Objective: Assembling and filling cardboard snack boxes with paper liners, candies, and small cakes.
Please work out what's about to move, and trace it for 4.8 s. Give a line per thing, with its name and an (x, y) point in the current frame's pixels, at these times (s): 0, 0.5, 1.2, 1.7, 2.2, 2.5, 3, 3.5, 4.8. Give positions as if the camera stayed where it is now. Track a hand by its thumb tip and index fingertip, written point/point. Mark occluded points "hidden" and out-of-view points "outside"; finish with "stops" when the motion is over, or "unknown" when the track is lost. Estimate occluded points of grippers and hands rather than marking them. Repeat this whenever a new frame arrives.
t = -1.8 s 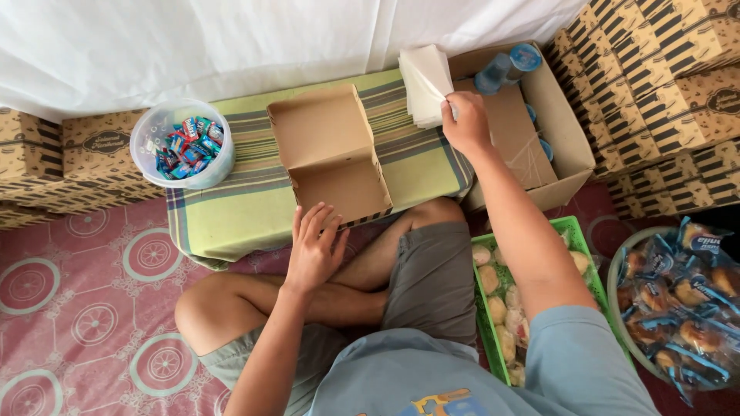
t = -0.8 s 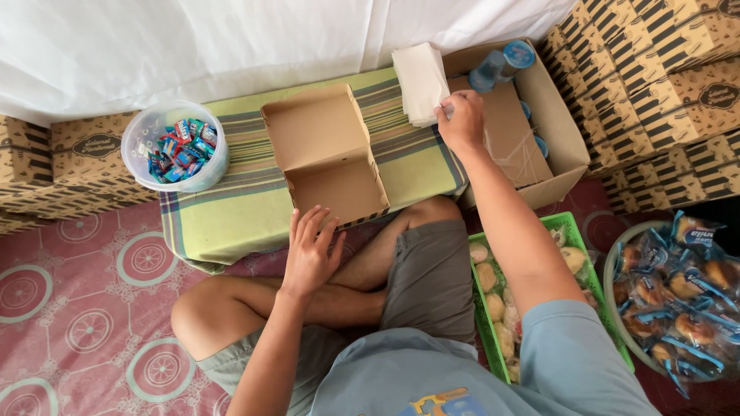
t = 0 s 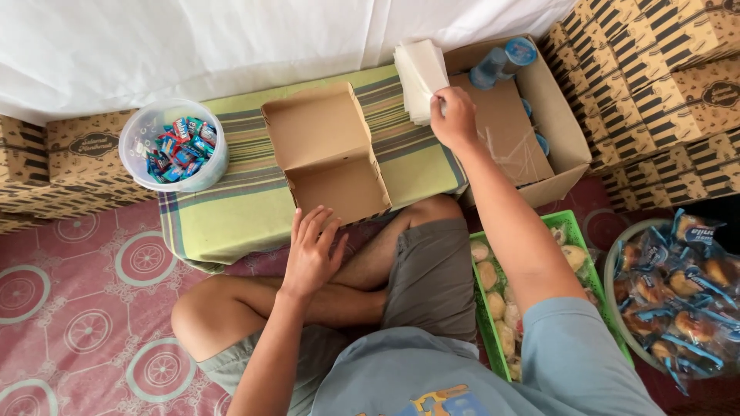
white paper napkin: hidden (428, 63) (439, 76) (350, 173) (341, 182) (333, 188) (329, 192) (323, 198) (346, 227)
white paper napkin: (423, 75) (429, 62) (439, 74) (365, 160) (375, 152) (385, 154) (425, 103) (425, 74) (424, 91)
left hand: (347, 233)/(339, 219) (346, 234)/(337, 218) (363, 243)/(347, 218) (359, 163)/(381, 156) (384, 203)/(375, 195) (372, 202)/(365, 195) (356, 207)/(349, 205) (347, 214)/(344, 213) (348, 233)/(355, 237)
right hand: (432, 100)/(433, 100) (452, 88)/(451, 88) (470, 94)/(464, 95) (383, 207)/(393, 187) (396, 202)/(406, 188) (406, 179)/(410, 188) (450, 116)/(448, 109) (442, 87)/(460, 73) (352, 255)/(356, 220)

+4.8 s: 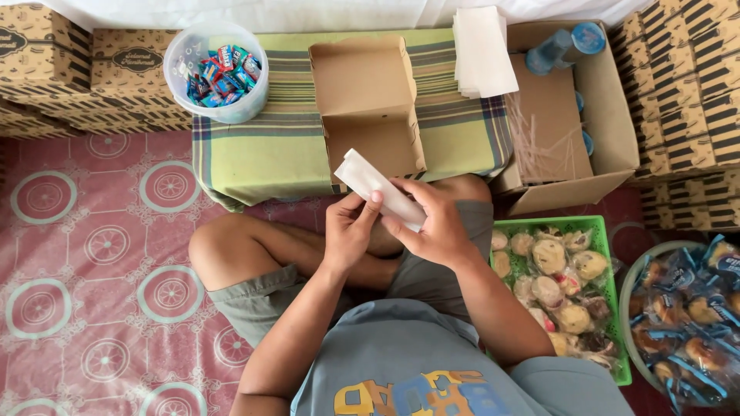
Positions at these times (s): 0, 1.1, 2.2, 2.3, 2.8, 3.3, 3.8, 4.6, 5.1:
white paper napkin: (379, 190) (389, 183) (388, 220) (391, 220) (395, 225) (389, 222) (383, 218) (414, 226) (404, 208)
left hand: (380, 196)/(386, 202) (358, 204)/(353, 199) (362, 212)/(360, 203) (361, 211)/(359, 203) (359, 212)/(359, 203) (358, 210)/(358, 201) (359, 211)/(359, 198) (348, 211)/(396, 216) (396, 242)/(394, 220)
right hand: (381, 219)/(391, 184) (446, 181)/(437, 186) (449, 232)/(427, 218) (451, 233)/(428, 220) (464, 223)/(436, 209) (453, 199)/(426, 173) (423, 198)/(414, 193) (451, 226)/(437, 241) (459, 232)/(446, 216)

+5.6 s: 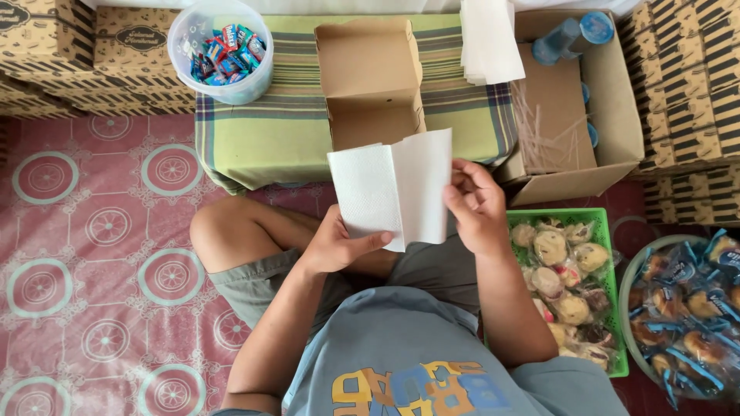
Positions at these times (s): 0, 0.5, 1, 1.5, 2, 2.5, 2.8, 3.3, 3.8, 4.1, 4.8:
white paper napkin: (391, 190) (408, 188) (407, 204) (409, 195) (402, 188) (408, 189) (404, 196) (383, 216) (395, 213) (400, 234) (397, 220)
left hand: (393, 240)/(392, 225) (324, 193)/(371, 184) (351, 203)/(375, 203) (339, 192)/(352, 185) (326, 199)/(333, 195) (328, 191)/(363, 170) (374, 204)/(374, 183) (362, 212)/(374, 188) (338, 224)/(354, 204) (350, 222)/(370, 198) (372, 222)/(381, 203)
right hand: (443, 189)/(450, 164) (471, 187)/(459, 180) (472, 193)/(457, 174) (476, 179)/(467, 172) (483, 187)/(473, 177) (464, 185)/(456, 180) (456, 182)/(446, 177) (403, 225)/(403, 189) (455, 198)/(444, 188) (444, 192)/(435, 206) (431, 211)/(424, 200)

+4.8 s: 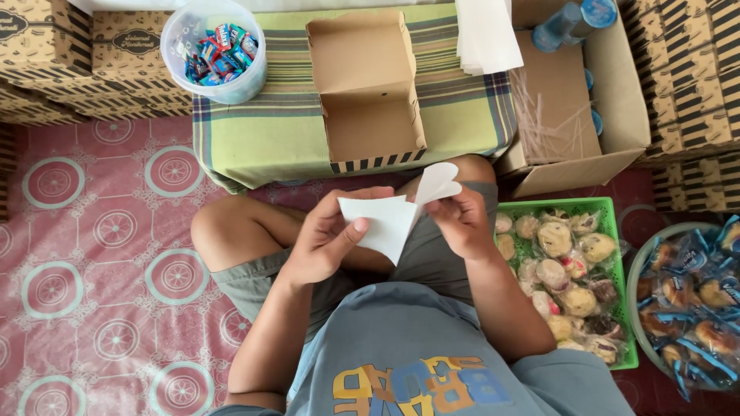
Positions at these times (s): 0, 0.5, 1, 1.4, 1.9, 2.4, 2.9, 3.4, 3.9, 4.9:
white paper napkin: (393, 216) (385, 218) (385, 200) (386, 197) (392, 200) (385, 201) (374, 201) (380, 204) (371, 185) (381, 183)
left hand: (366, 219)/(375, 200) (349, 204)/(350, 198) (341, 199)/(341, 192) (341, 199)/(341, 195) (348, 205)/(344, 201) (350, 210)/(341, 196) (379, 219)/(364, 222) (356, 216)/(344, 222) (352, 211)/(343, 213) (352, 219)/(336, 198)
right hand: (428, 206)/(421, 196) (432, 208)/(428, 194) (447, 192)/(449, 183) (441, 198)/(455, 170) (442, 188)/(456, 167) (441, 188)/(445, 175) (408, 199)/(403, 188) (422, 204)/(429, 185) (427, 200)/(423, 190) (439, 205)/(439, 206)

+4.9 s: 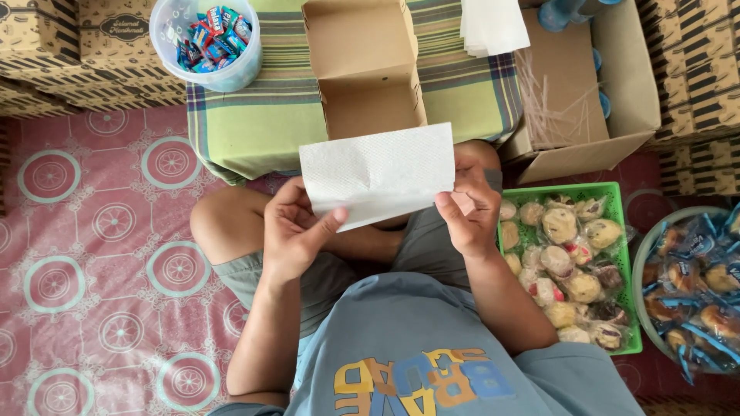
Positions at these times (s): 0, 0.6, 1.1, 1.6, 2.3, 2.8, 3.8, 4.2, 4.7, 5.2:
white paper napkin: (378, 174) (388, 191) (383, 183) (398, 205) (377, 222) (368, 228) (368, 223) (364, 221) (347, 216) (369, 206)
left hand: (349, 212)/(333, 191) (361, 217)/(354, 212) (353, 216)/(348, 211) (353, 229)/(344, 227) (372, 223)/(357, 219) (371, 232)/(353, 229) (363, 219)/(349, 194) (358, 213)/(347, 190) (356, 204)/(348, 185) (265, 214)/(305, 151)
right hand: (439, 196)/(439, 198) (435, 192)/(435, 194) (447, 193)/(448, 192) (457, 207)/(457, 201) (390, 219)/(387, 213) (380, 222)/(382, 217) (384, 219)/(388, 219) (385, 217)/(389, 215) (400, 237)/(404, 203) (412, 189)/(403, 181)

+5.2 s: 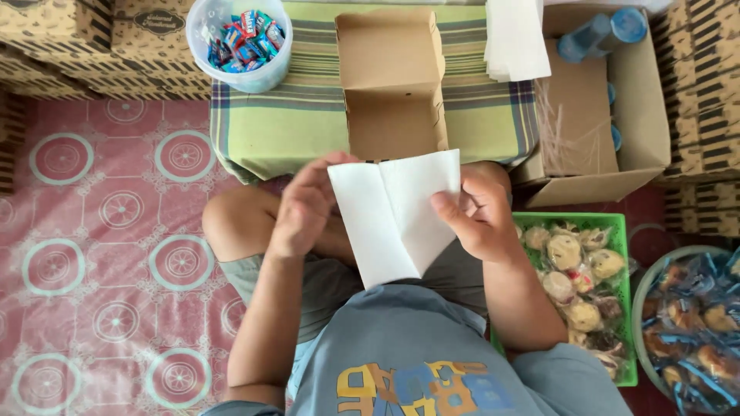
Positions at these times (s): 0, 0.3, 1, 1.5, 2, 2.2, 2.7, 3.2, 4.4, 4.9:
white paper napkin: (394, 213) (408, 199) (415, 226) (421, 244) (405, 216) (404, 207) (406, 214) (405, 219) (408, 212) (403, 226)
left hand: (294, 209)/(336, 152) (320, 210)/(345, 146) (375, 233)/(386, 226) (384, 234)/(403, 229) (414, 228)/(412, 217) (413, 223)/(408, 214) (408, 219)/(379, 196) (403, 215)/(386, 195) (395, 214)/(389, 197) (397, 218)/(388, 200)
right hand: (438, 201)/(430, 192) (445, 194)/(435, 186) (464, 238)/(448, 216) (443, 246)/(422, 226) (407, 216)/(413, 180) (426, 215)/(429, 187) (421, 202)/(427, 220) (433, 197)/(444, 164) (429, 204)/(438, 181) (429, 208)/(439, 186)

